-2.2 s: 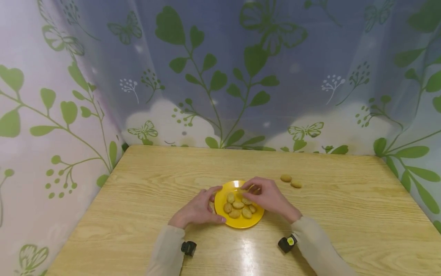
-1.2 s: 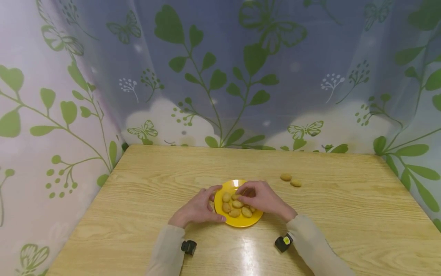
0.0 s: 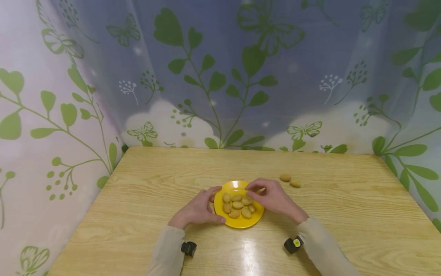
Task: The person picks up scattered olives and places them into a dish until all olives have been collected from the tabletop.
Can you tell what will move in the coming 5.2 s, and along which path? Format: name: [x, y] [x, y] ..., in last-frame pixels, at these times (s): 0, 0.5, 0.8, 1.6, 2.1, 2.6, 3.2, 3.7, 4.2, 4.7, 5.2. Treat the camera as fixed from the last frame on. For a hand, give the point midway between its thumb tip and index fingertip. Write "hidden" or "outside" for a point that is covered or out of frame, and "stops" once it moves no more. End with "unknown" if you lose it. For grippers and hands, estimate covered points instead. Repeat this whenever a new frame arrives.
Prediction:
right hand: [245, 190] [256, 188] [264, 187] [280, 185] [287, 180] [291, 179] [292, 179] [290, 181] [292, 181] [291, 182] [287, 185]

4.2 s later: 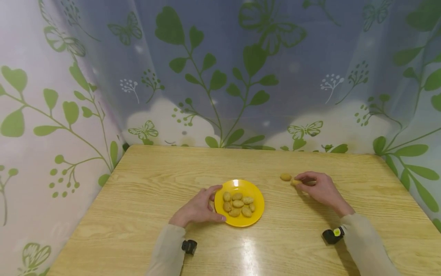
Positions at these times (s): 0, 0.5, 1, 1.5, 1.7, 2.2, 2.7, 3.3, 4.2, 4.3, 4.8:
yellow-green olive: [296, 182] [295, 183] [291, 187] [280, 188] [274, 189] [265, 192] [257, 193] [250, 194] stops
right hand: [292, 180] [291, 181] [287, 184] [276, 186] [272, 187] [261, 190] [254, 191] [248, 191] [250, 191] stops

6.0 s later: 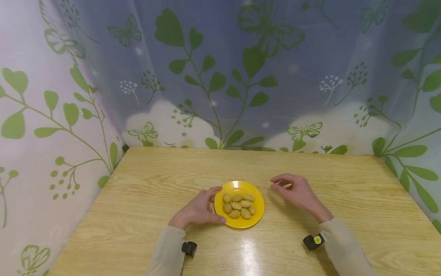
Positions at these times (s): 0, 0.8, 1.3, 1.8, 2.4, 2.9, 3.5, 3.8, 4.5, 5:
yellow-green olive: hidden hidden [284, 178] [285, 178] [285, 179] [284, 180] [273, 183] [266, 187] [252, 190] [246, 190]
right hand: [269, 181] [278, 177] [282, 174] [282, 175] [281, 177] [280, 179] [270, 182] [263, 185] [250, 188] [245, 188]

